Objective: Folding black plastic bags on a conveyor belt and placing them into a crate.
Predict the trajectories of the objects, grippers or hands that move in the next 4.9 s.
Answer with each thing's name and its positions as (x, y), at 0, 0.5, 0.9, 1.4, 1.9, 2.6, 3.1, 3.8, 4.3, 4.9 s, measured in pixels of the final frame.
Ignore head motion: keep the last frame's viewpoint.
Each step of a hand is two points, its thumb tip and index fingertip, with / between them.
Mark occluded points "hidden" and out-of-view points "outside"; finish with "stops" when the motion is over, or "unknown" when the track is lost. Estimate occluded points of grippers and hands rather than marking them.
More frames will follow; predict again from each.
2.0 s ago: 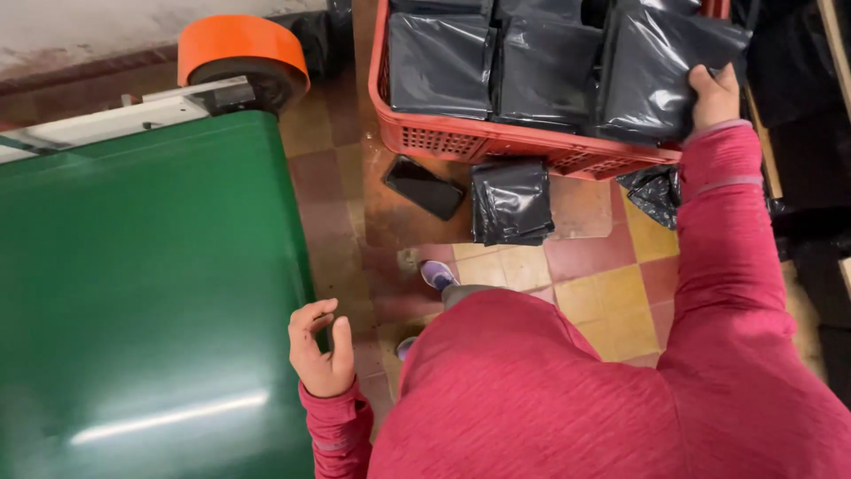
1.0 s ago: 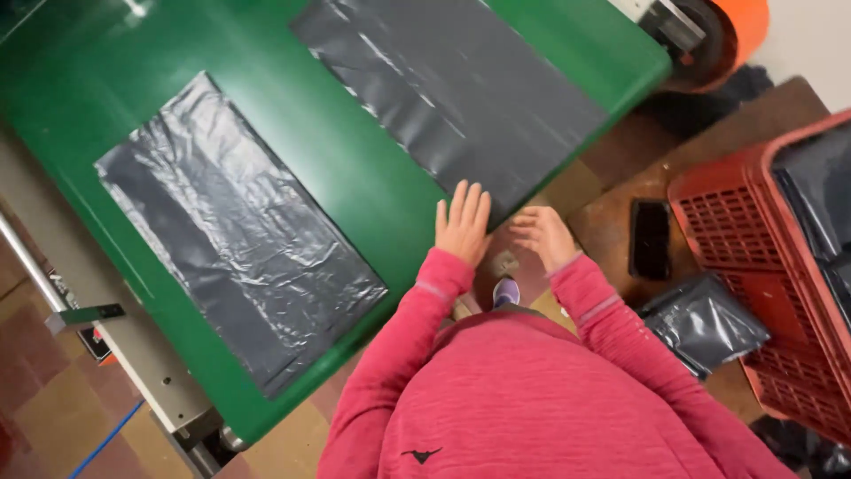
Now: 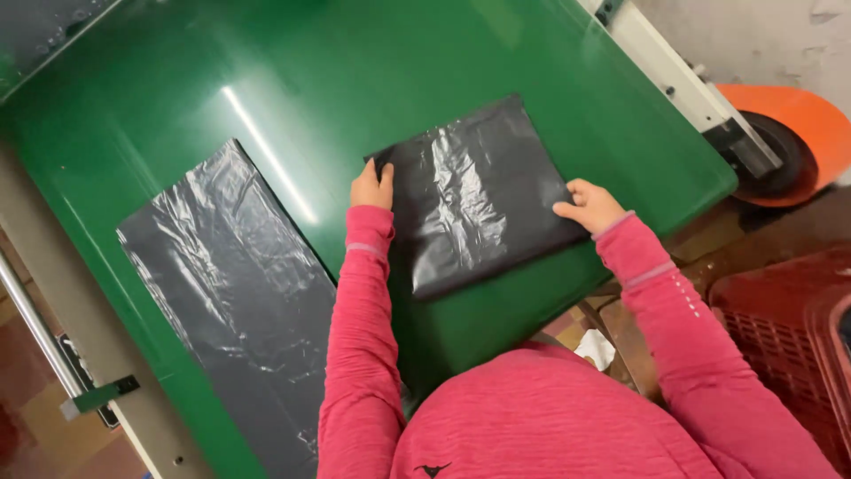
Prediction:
black plastic bag: (476, 197) (487, 180) (486, 194) (499, 211) (504, 244) (524, 245) stops
black plastic bag: (239, 306) (239, 306) (239, 306) (239, 306) (239, 306) (304, 248) (349, 236) (335, 233) (391, 266) (401, 292)
left hand: (388, 162)/(383, 159) (421, 159)/(400, 141) (393, 178)/(433, 170) (449, 271)/(424, 241) (467, 228)/(472, 240) (368, 312)/(336, 294) (365, 347)/(363, 342) (392, 363)/(362, 333) (345, 402)/(340, 390) (295, 257)/(287, 255)
right hand: (557, 206)/(556, 195) (517, 112)/(519, 64) (529, 141)/(526, 131) (570, 223)/(560, 214) (511, 286)/(504, 275) (500, 315)/(490, 285) (472, 266)/(460, 261) (417, 311)/(418, 302) (488, 298)/(489, 296) (405, 218)/(410, 208)

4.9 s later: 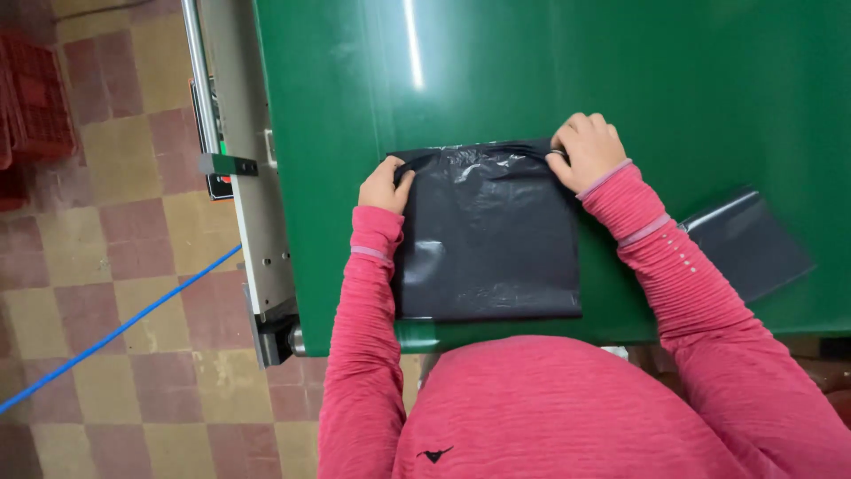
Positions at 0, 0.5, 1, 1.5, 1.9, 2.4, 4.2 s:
black plastic bag: (488, 233) (487, 222) (494, 239) (540, 245) (557, 223) (682, 205) hidden
left hand: (411, 171)/(402, 166) (393, 177)/(438, 173) (445, 295)/(415, 258) (508, 302)/(511, 289) (547, 206)/(522, 191) (666, 171)/(655, 156) (759, 365)/(775, 349)
right hand: (549, 159)/(558, 149) (531, 174)/(531, 158) (562, 261)/(558, 256) (513, 314)/(502, 297) (570, 258)/(568, 242) (686, 224)/(709, 212) outside

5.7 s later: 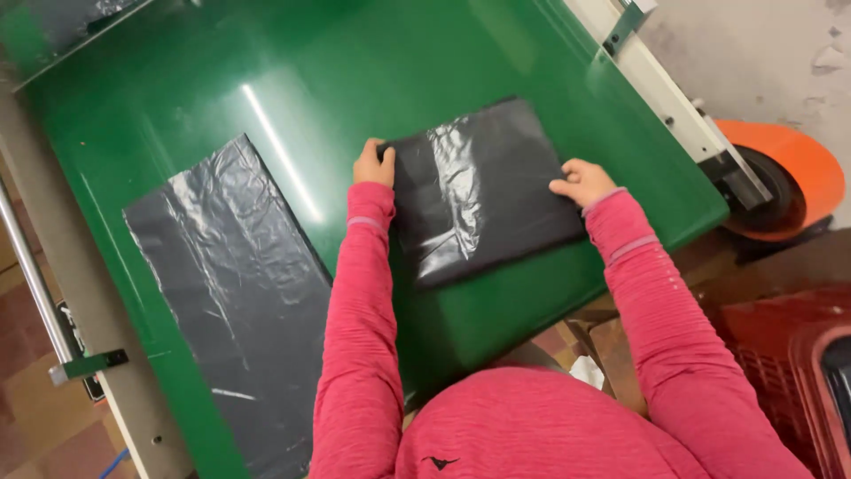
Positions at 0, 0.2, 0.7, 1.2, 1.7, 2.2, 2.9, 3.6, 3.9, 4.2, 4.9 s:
black plastic bag: (481, 190) (476, 181) (496, 161) (510, 186) (556, 226) (543, 266) (322, 431) stops
black plastic bag: (237, 299) (237, 299) (237, 299) (237, 299) (237, 299) (237, 299) (267, 314) (265, 319) (262, 321) (299, 341) (361, 335)
left hand: (392, 146)/(385, 140) (388, 145)/(379, 141) (493, 176)/(479, 152) (395, 214)/(412, 196) (479, 286)/(474, 281) (493, 229)/(480, 227) (289, 401)/(282, 373) (303, 410)/(296, 399) (304, 414)/(285, 396) outside/(282, 475) (281, 301)/(265, 300)
right hand: (556, 185)/(560, 180) (551, 163)/(566, 154) (520, 103)/(517, 85) (580, 208)/(569, 203) (513, 289)/(499, 266) (550, 270)/(544, 258) (407, 370)/(403, 342) (376, 371)/(360, 349) (357, 349)/(356, 344) (431, 384)/(429, 376) (373, 274)/(374, 249)

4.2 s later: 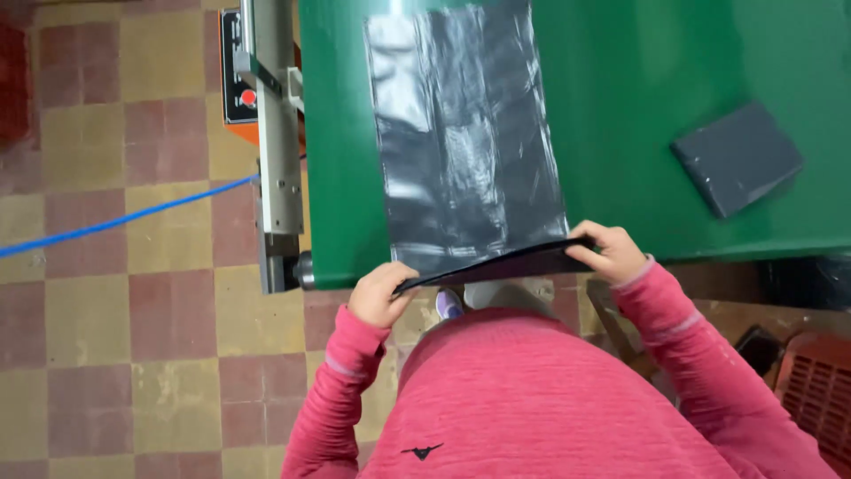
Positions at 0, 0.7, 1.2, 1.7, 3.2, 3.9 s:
black plastic bag: (738, 158) (738, 158) (738, 158) (738, 158) outside outside
black plastic bag: (468, 149) (494, 189) (485, 190) (502, 197) (811, 102) outside
left hand: (413, 282)/(412, 268) (434, 117)/(417, 110) (365, 159)/(422, 147) (441, 247)/(439, 239) outside/(832, 40) outside
right hand: (569, 247)/(569, 239) (543, 121)/(556, 92) (568, 185)/(565, 177) (543, 254)/(536, 225) outside outside

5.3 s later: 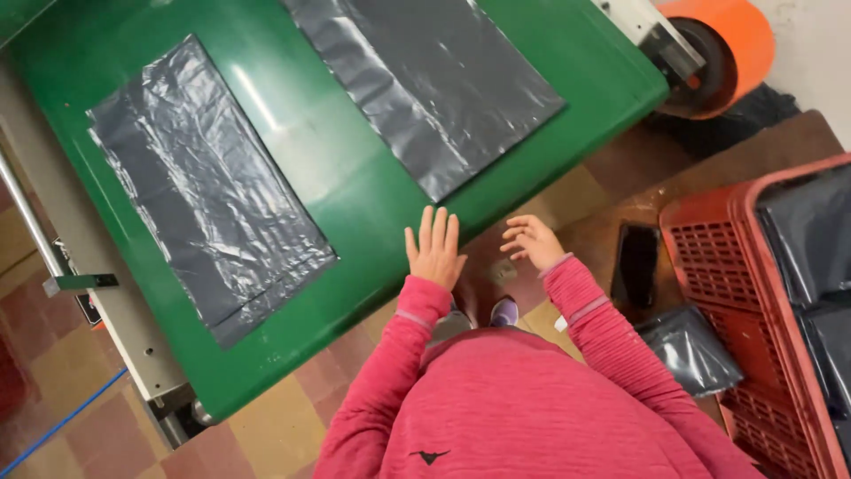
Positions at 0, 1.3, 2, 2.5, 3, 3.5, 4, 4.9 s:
black plastic bag: (425, 73) (433, 153) (446, 136) (427, 142) (435, 156) (462, 181) (449, 189) (449, 189)
black plastic bag: (210, 190) (210, 190) (210, 190) (210, 190) (210, 190) (210, 190) (217, 247) (192, 262)
left hand: (462, 256)/(450, 216) (362, 180)/(361, 173) (419, 125)/(401, 108) (326, 164)/(368, 146) (403, 218)/(399, 207) (423, 176)/(429, 183) (279, 288)/(278, 268) (274, 313)/(257, 300)
right hand: (516, 237)/(509, 223) (566, 101)/(544, 121) (450, 62)/(448, 44) (492, 138)/(485, 137) (468, 189)/(450, 169) (498, 208)/(498, 209) (462, 247)/(466, 226) (296, 267)/(283, 238)

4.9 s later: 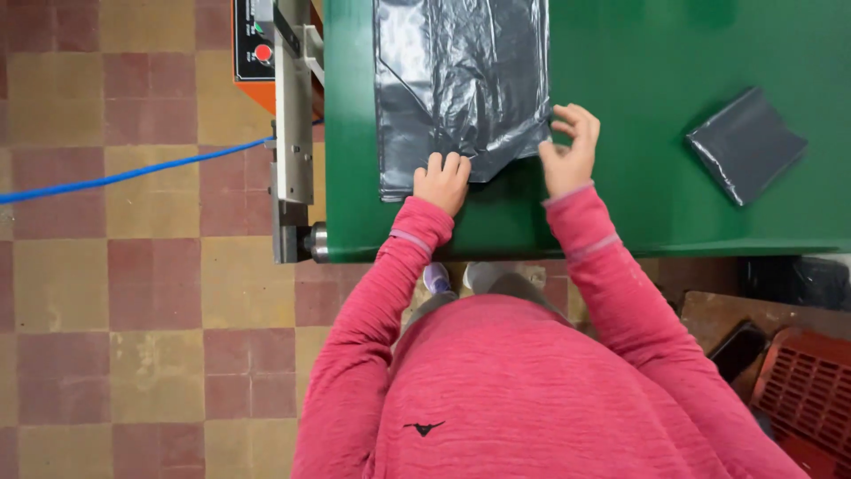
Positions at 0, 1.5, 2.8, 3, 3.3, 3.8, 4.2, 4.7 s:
black plastic bag: (746, 146) (746, 146) (746, 146) (746, 146) (746, 146) (757, 86) (764, 127) outside
black plastic bag: (461, 87) (486, 145) (561, 148) (572, 155) (771, 114) (756, 90) (759, 127) outside
left hand: (467, 187)/(464, 164) (447, 125)/(444, 114) (549, 126)/(522, 120) (554, 136)/(535, 130) (737, 81)/(713, 81) (751, 71)/(732, 36) (739, 108)/(733, 88) outside
right hand: (537, 153)/(554, 114) (523, 94)/(524, 74) (565, 172)/(558, 170) (582, 177)/(583, 176) (776, 126)/(826, 119) (778, 96)/(840, 76) (780, 124)/outside outside

